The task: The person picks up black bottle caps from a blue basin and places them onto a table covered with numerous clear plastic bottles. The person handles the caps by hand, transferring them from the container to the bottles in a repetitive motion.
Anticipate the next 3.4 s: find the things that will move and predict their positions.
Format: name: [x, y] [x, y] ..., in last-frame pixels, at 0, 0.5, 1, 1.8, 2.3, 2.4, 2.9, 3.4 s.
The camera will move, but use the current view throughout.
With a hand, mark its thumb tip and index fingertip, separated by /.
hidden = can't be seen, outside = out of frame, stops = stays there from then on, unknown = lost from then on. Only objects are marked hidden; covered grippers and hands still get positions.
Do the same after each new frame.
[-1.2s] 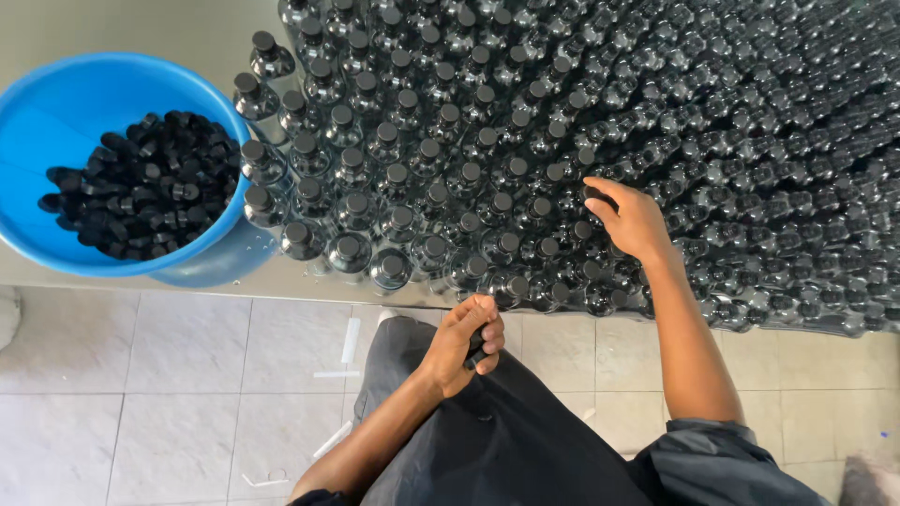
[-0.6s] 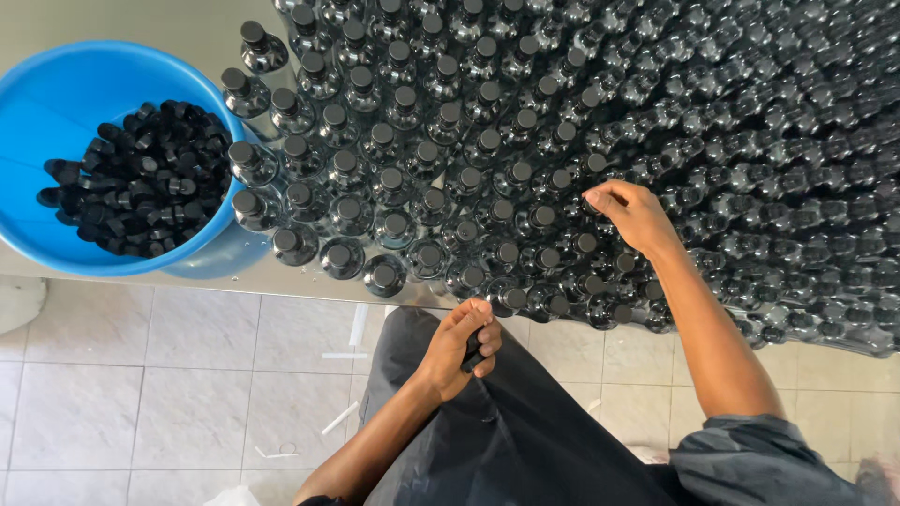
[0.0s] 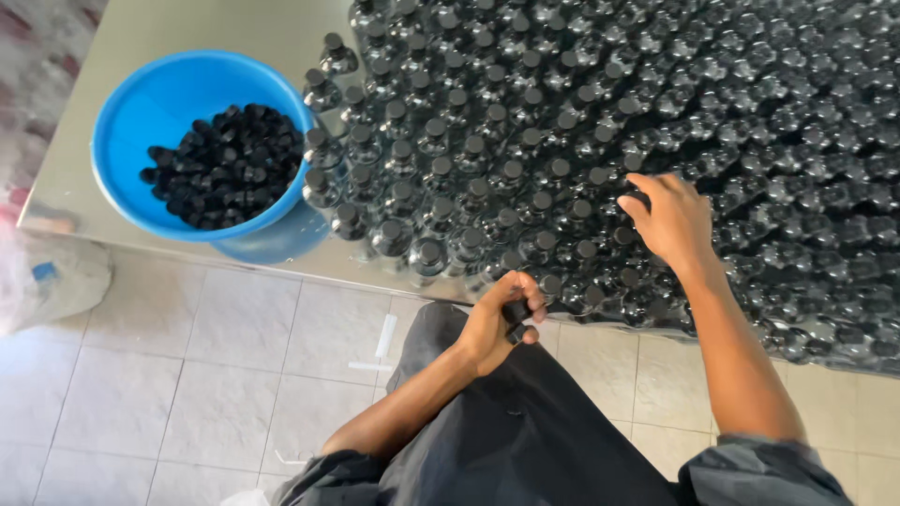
black bottle cap: [636, 197] [673, 218] hidden hidden hidden hidden hidden hidden
black bottle cap: hidden [548, 327] [674, 178] [669, 172] [705, 172] [705, 172] hidden hidden
black bottle cap: hidden hidden hidden hidden [633, 244] [648, 227] [649, 136] [651, 137]
handful of black bottle caps: [516, 319] [525, 357] [538, 315] [564, 287] [624, 291] [620, 296] [492, 291] [435, 263]
left hand: [515, 272]/[531, 291] [518, 280]/[555, 301] [536, 269]/[549, 280] [547, 251]/[558, 252] [647, 249]/[620, 213] [647, 251]/[617, 213] [501, 257]/[500, 251] [438, 234]/[441, 228]
right hand: [626, 195]/[632, 181] [548, 338]/[538, 316] [668, 189]/[663, 170] [656, 173]/[657, 186] [649, 256]/[631, 238] [658, 238]/[634, 220] [654, 144]/[643, 123] [653, 131]/[643, 136]

